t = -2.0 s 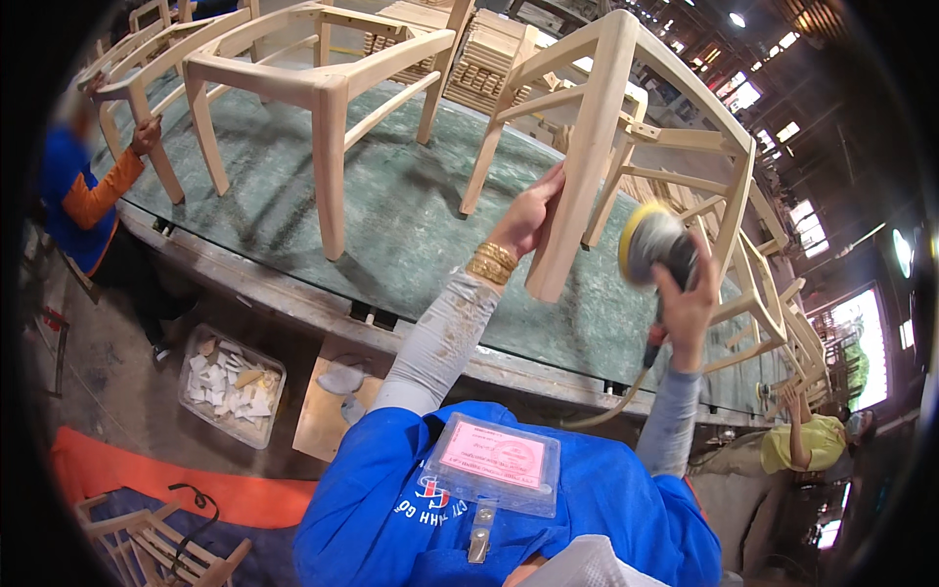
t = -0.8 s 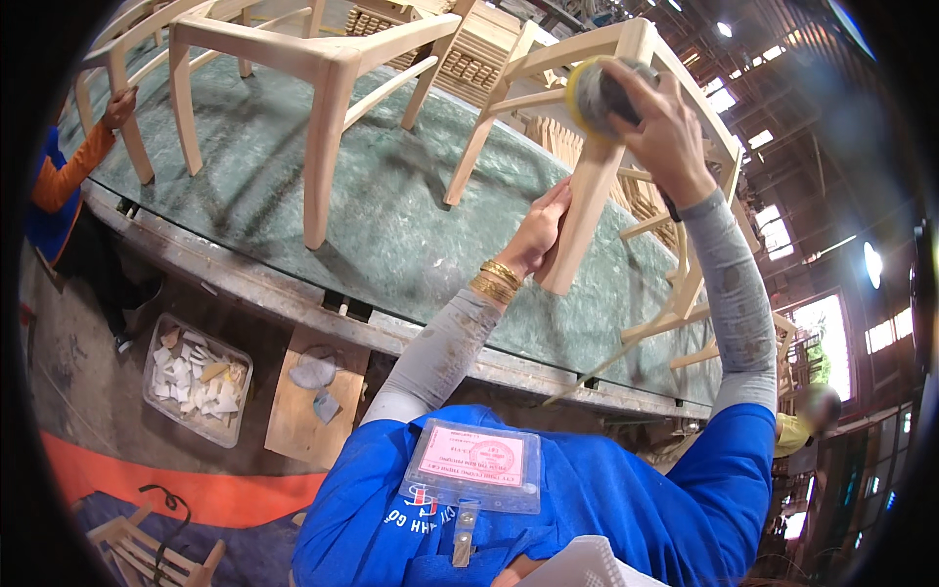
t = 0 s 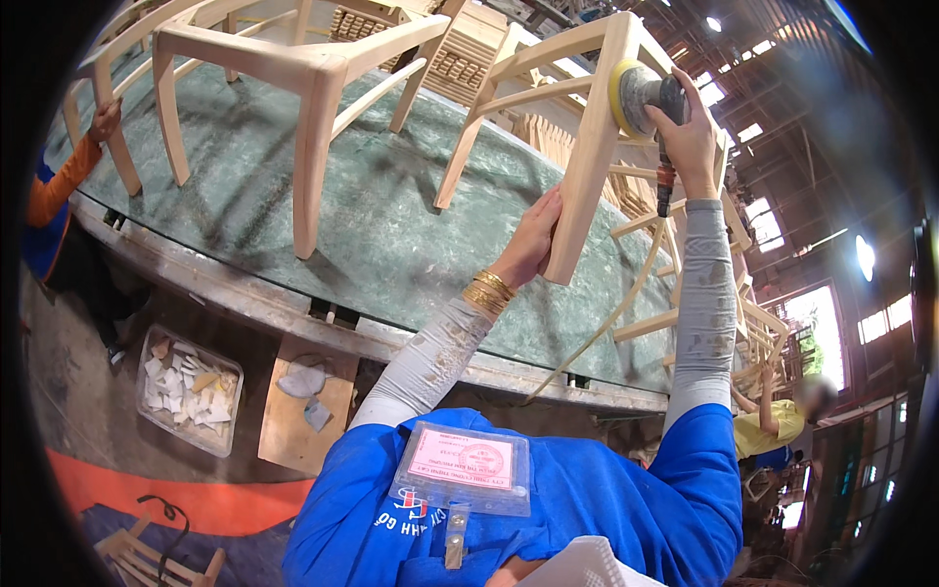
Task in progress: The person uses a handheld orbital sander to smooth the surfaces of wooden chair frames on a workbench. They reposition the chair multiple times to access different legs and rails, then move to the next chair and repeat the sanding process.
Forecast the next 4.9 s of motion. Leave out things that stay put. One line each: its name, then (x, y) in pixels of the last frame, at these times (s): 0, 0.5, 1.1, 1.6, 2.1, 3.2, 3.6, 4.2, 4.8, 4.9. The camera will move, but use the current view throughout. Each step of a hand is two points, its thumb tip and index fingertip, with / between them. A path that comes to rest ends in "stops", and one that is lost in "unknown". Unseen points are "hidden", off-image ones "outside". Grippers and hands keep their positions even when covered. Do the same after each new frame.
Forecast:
orbital sander with yellow pad: (646, 100) (583, 102) (588, 75) (625, 118) (630, 62) (608, 217) (610, 179) (620, 87) (529, 239) (518, 256)
light wooden chair frame: (596, 129) (590, 144) (601, 137) (591, 129) (596, 135) (595, 129) (604, 125) (584, 137) (621, 159) (645, 170)
left hand: (559, 195)/(572, 183) (560, 198)/(574, 188) (562, 206)/(577, 197) (554, 200)/(570, 191) (554, 206)/(568, 196) (551, 209)/(568, 198) (552, 223)/(566, 211) (553, 245)/(568, 233) (560, 325)/(547, 288) (548, 338)/(537, 301)
right hand: (648, 110)/(670, 72) (596, 93)/(564, 56) (594, 70)/(576, 45) (635, 136)/(652, 86) (638, 74)/(655, 31) (619, 242)/(639, 186) (619, 200)/(636, 144) (642, 95)/(626, 45) (529, 330)/(551, 296) (486, 322)/(506, 292)

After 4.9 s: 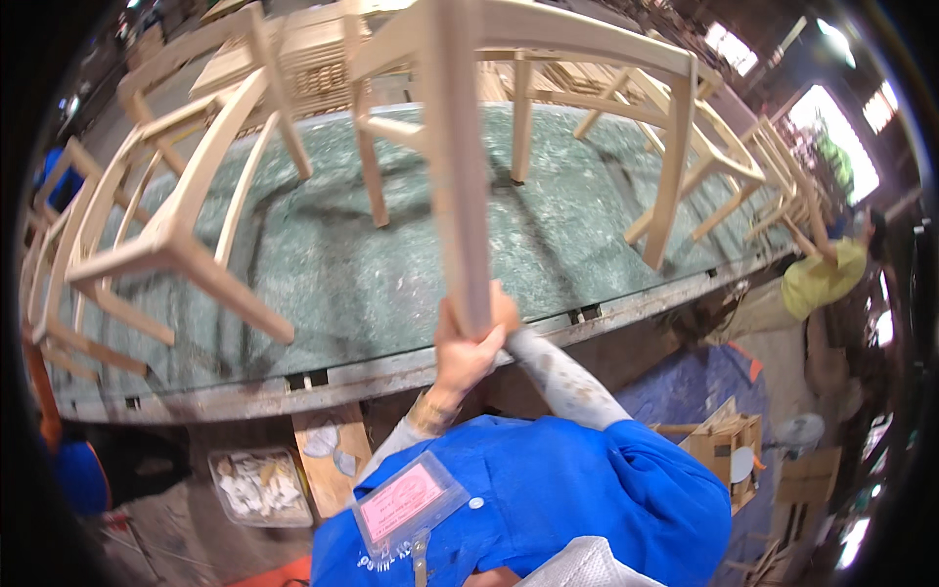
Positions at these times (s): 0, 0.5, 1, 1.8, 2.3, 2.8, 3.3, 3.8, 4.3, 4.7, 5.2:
orbital sander with yellow pad: (436, 253) (456, 312) (456, 312) (445, 309) (548, 361) (471, 354) (443, 268) (443, 268) (443, 268) (432, 273) (428, 280)
light wooden chair frame: (484, 95) (569, 136) (570, 116) (582, 100) (595, 149) (572, 123) stops
light wooden chair frame: (191, 198) (191, 198) (191, 198) (191, 198) (191, 198) (191, 198) (203, 169) (199, 174) (174, 149) (173, 133) (172, 146)
left hand: (502, 325)/(474, 292) (479, 361)/(465, 359) (470, 269)/(461, 271) (486, 226)/(473, 232) (525, 278)/(497, 278) (328, 311)/(288, 319) (291, 275)/(270, 284) (285, 305)/(267, 313) (123, 315)/(134, 321) (104, 296)/(114, 302) (112, 323)/(121, 326)
right hand: (462, 315)/(468, 275) (690, 198)/(703, 194) (649, 173)/(663, 168) (444, 315)/(432, 295) (567, 362)/(559, 327) (494, 356)/(472, 318) (383, 237)/(390, 215) (304, 160)/(281, 174) (240, 218)/(226, 180) (426, 281)/(428, 246) (442, 285)/(436, 246)

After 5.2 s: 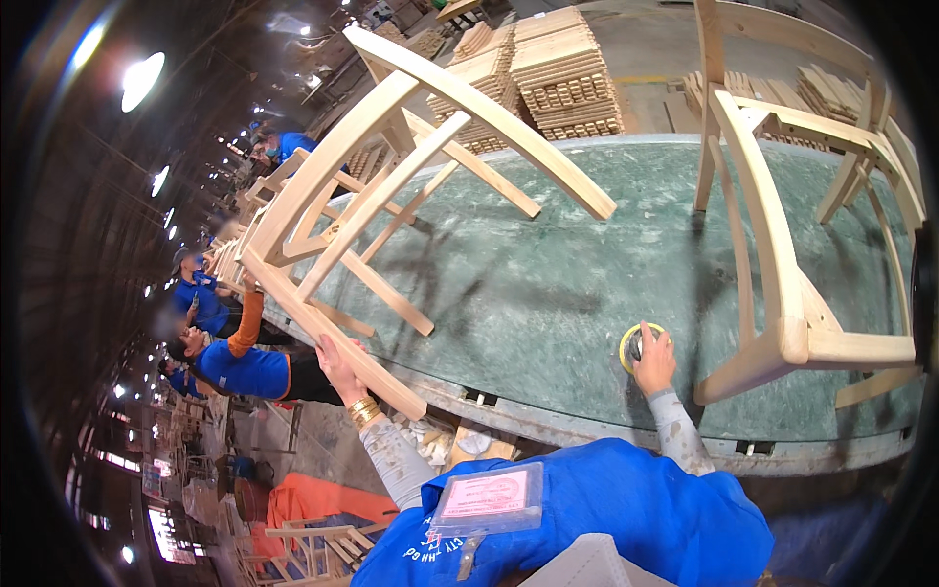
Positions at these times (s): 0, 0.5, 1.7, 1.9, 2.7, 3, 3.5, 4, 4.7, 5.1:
orbital sander with yellow pad: (640, 346) (639, 346) (592, 178) (572, 165) (574, 159) (558, 152) (543, 133) (567, 153) (451, 18) (451, 18)
light wooden chair frame: (393, 191) (394, 196) (414, 197) (411, 194) (416, 195) (420, 196) (420, 198) (413, 203) (421, 210) (425, 213)
left hand: (320, 336)/(330, 335) (330, 349)/(342, 345) (349, 376)/(349, 367) (345, 375)/(355, 370) (349, 379)/(353, 372) (356, 380)/(353, 370) (358, 377)/(356, 368) (359, 370)/(354, 361) (386, 384)/(381, 372) (389, 386)/(380, 373)
right hand: (640, 362)/(645, 322) (644, 361)/(643, 322) (599, 189)/(601, 141) (585, 177)/(583, 129) (579, 175)/(580, 122) (565, 169)/(563, 116) (550, 153)/(544, 101) (570, 168)/(562, 116) (443, 22)/outside (446, 26)/outside

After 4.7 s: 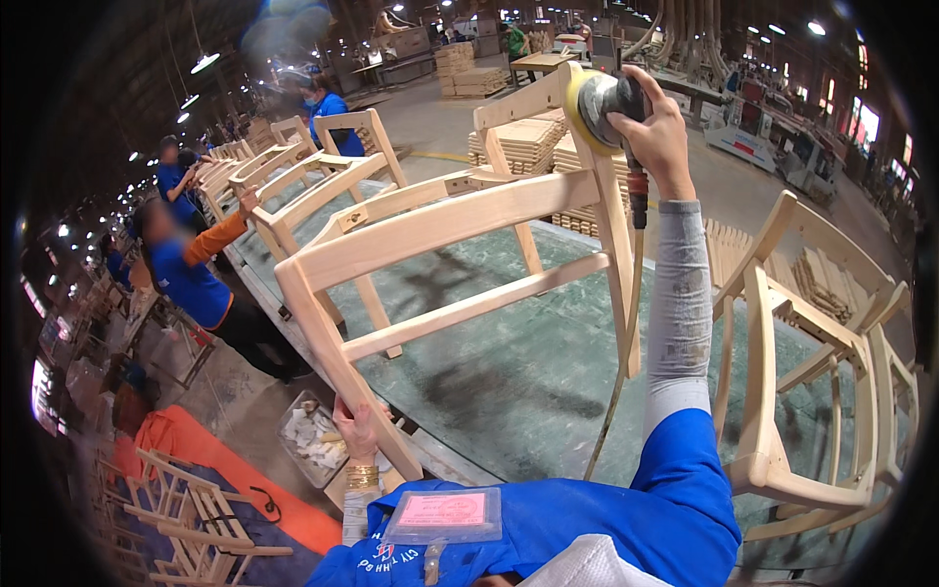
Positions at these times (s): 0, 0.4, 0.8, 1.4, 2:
orbital sander with yellow pad: (607, 106) (605, 106) (606, 97) (635, 163) (645, 188)
right hand: (612, 111)/(625, 64) (613, 117)/(624, 68) (614, 111)/(627, 62) (641, 170)/(652, 123) (650, 195)/(658, 152)

